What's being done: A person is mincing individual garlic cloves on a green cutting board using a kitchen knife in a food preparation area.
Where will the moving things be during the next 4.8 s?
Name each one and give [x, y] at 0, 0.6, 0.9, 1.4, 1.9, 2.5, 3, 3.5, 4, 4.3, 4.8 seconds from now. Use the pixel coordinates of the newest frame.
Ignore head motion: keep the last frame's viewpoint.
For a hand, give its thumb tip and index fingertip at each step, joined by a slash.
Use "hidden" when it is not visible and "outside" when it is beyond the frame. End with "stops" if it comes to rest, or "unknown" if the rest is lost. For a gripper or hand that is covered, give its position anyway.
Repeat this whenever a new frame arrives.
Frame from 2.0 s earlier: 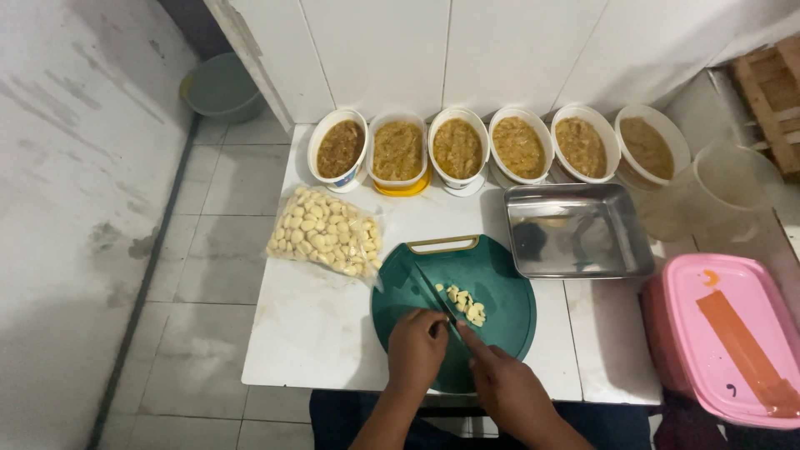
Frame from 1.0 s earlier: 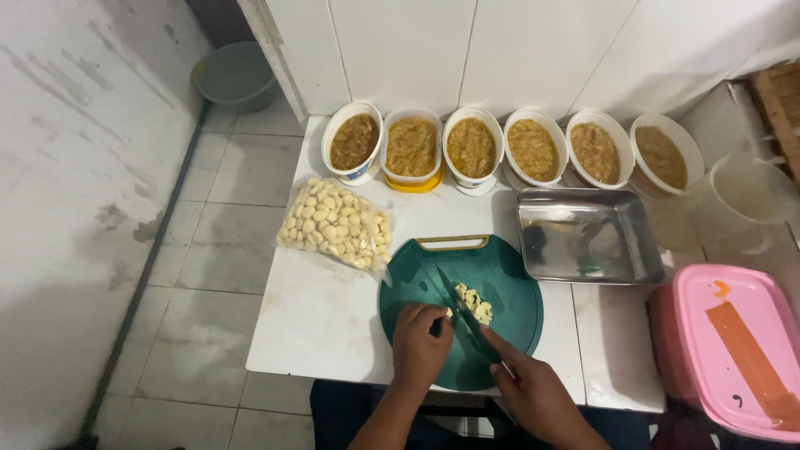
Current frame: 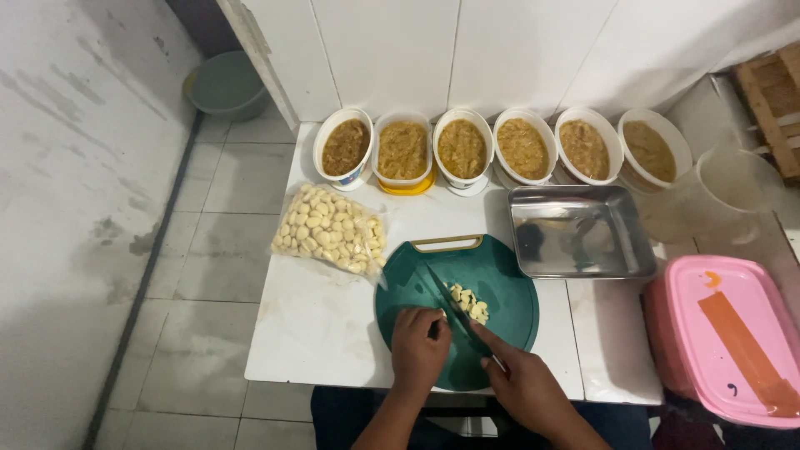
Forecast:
kitchen knife: [465, 320] [445, 312] [471, 325] [449, 321] [459, 328] [453, 326] [453, 325] [496, 310] [484, 313] [489, 333] [478, 326]
peeled garlic clove: [444, 315] [442, 317] [441, 316] [442, 319] [442, 317] [441, 319] [442, 317] [443, 291] hidden hidden hidden
left hand: [440, 319]/[443, 314] [439, 322]/[441, 318] [441, 321]/[442, 319] [439, 322]/[440, 321] [440, 320]/[440, 321] [437, 325]/[438, 324] [437, 322]/[439, 323] [445, 296]/[440, 280] [399, 262]/[398, 248] [367, 247]/[371, 248] [376, 251]/[381, 247]
right hand: [487, 363]/[475, 321] [463, 348]/[449, 307] [491, 361]/[479, 321] [470, 362]/[456, 319] [479, 359]/[463, 320] [474, 365]/[460, 323] [476, 361]/[457, 320] [518, 346]/[516, 302] [506, 345]/[508, 327] [515, 365]/[513, 350] [501, 349]/[510, 346]

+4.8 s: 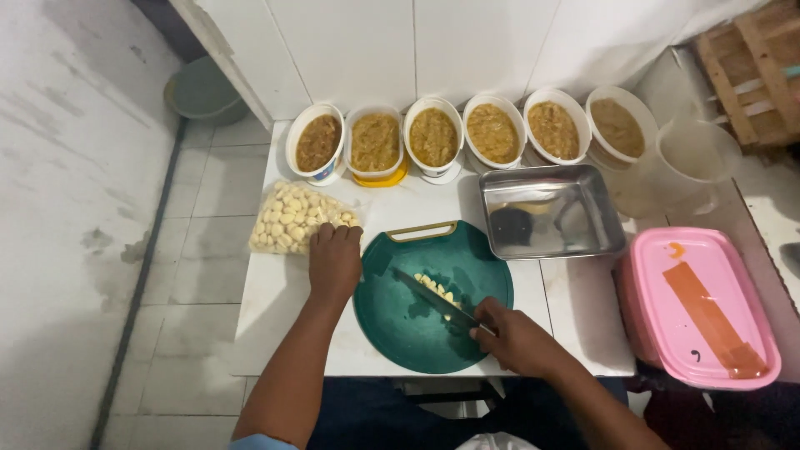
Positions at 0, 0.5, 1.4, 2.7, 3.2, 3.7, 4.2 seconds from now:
kitchen knife: [450, 310] [435, 299] [439, 321] [436, 312] [439, 319] [422, 303] [449, 312]
peeled garlic clove: hidden [438, 310] [404, 310] [419, 305] stops
left hand: [351, 243]/[356, 238] [439, 316]/[439, 301] [407, 315]/[406, 308] [417, 309]/[418, 301] stops
right hand: [473, 330]/[482, 327] [458, 337]/[458, 330] [464, 349]/[449, 316] [460, 353]/[444, 313] [464, 356]/[448, 321] [447, 341]/[430, 300] [473, 353]/[462, 315]

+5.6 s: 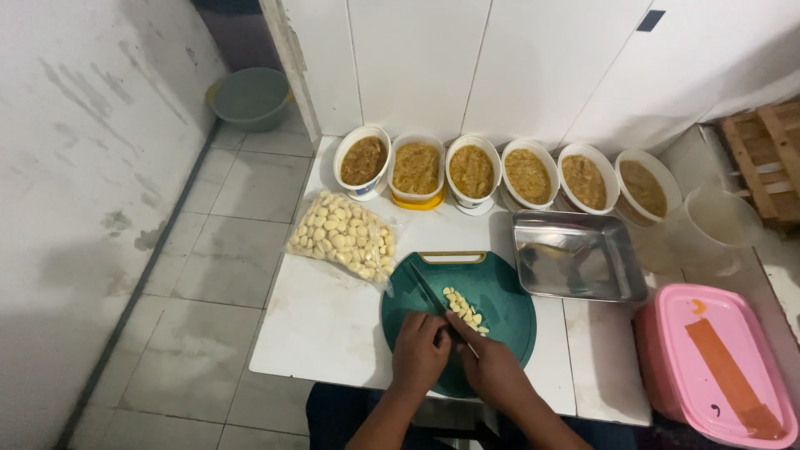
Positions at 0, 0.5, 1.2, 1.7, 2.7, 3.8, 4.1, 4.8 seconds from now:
kitchen knife: [446, 315] [468, 329] [442, 312] [461, 319] [457, 332] [457, 325] [451, 323] [464, 331]
right hand: [462, 348]/[449, 312] [489, 372]/[479, 332] [460, 346]/[448, 310] [482, 353]/[469, 316] [475, 365]/[462, 324] [474, 368]/[465, 329] [467, 362]/[458, 325] [484, 369]/[473, 334]

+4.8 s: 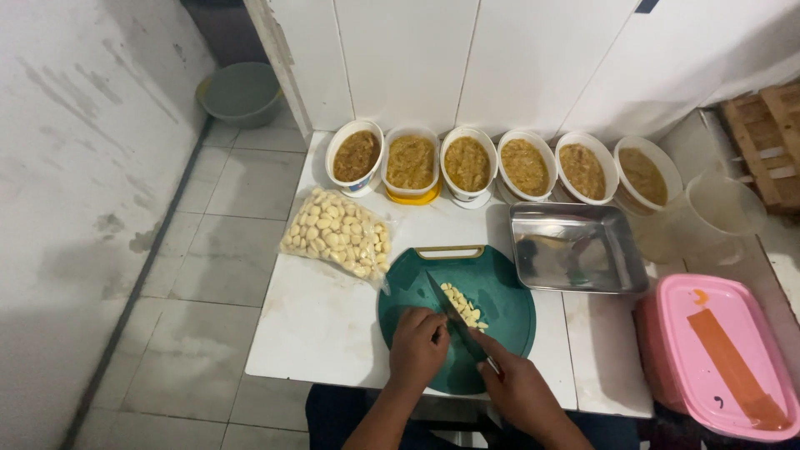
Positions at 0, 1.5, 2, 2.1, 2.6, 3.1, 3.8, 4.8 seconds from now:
kitchen knife: [462, 328] [439, 311] [467, 310] [483, 304] [470, 309] [460, 329] [455, 323] [452, 317]
left hand: [441, 320]/[444, 317] [434, 330]/[434, 331] [438, 319]/[443, 324] [444, 317]/[443, 318] [438, 321]/[441, 312] [465, 342]/[445, 284] [460, 367]/[442, 280] [463, 357]/[443, 278]
right hand: [483, 367]/[472, 330] [461, 349]/[447, 307] [483, 339]/[486, 318] [506, 339]/[508, 327] [493, 341]/[487, 326] [488, 365]/[470, 328] [479, 363]/[463, 326] [474, 357]/[461, 319]

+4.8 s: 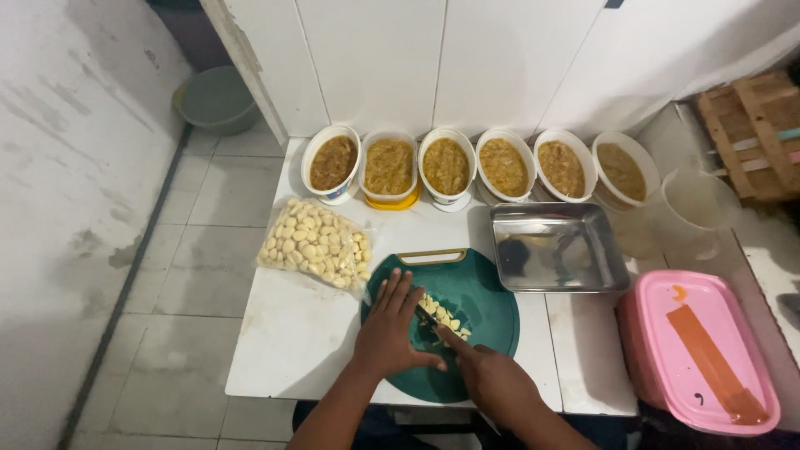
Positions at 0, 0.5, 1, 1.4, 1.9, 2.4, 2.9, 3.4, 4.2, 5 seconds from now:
kitchen knife: [434, 325] [440, 323] [438, 324] [447, 321] [445, 327] [449, 329] [450, 334] [446, 334] [451, 328] [456, 318]
right hand: [457, 365]/[442, 327] [464, 358]/[441, 322] [457, 361]/[445, 327] [472, 357]/[456, 322] [465, 363]/[453, 326] [464, 357]/[454, 320] [472, 347]/[480, 379] [464, 365]/[475, 372] [468, 346]/[473, 367] [478, 334]/[485, 364]

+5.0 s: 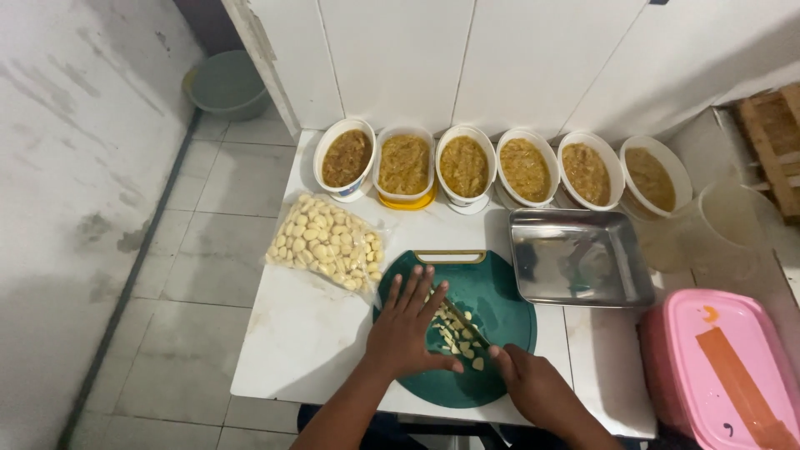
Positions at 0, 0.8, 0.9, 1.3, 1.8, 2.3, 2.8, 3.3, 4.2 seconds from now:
kitchen knife: [470, 329] [473, 336] [477, 341] [478, 333] [472, 346] [477, 342] [461, 349] [474, 326] [469, 352]
round green cutting board: [455, 329] [455, 329] [455, 329] [459, 343] stops
left hand: [460, 369]/[445, 282] [474, 393]/[450, 300] [476, 398]/[448, 307] [394, 331]/[396, 318] [464, 385]/[430, 297] [462, 390]/[451, 291] [451, 385]/[432, 298] [459, 358]/[436, 274] [451, 435]/[409, 391]
right hand: [493, 348]/[499, 379] [499, 352]/[493, 390] [505, 357]/[506, 396] [503, 362]/[512, 394] [496, 371]/[501, 395] [506, 362]/[519, 397] [487, 369]/[490, 380] [495, 334]/[506, 363] [499, 362]/[517, 380]

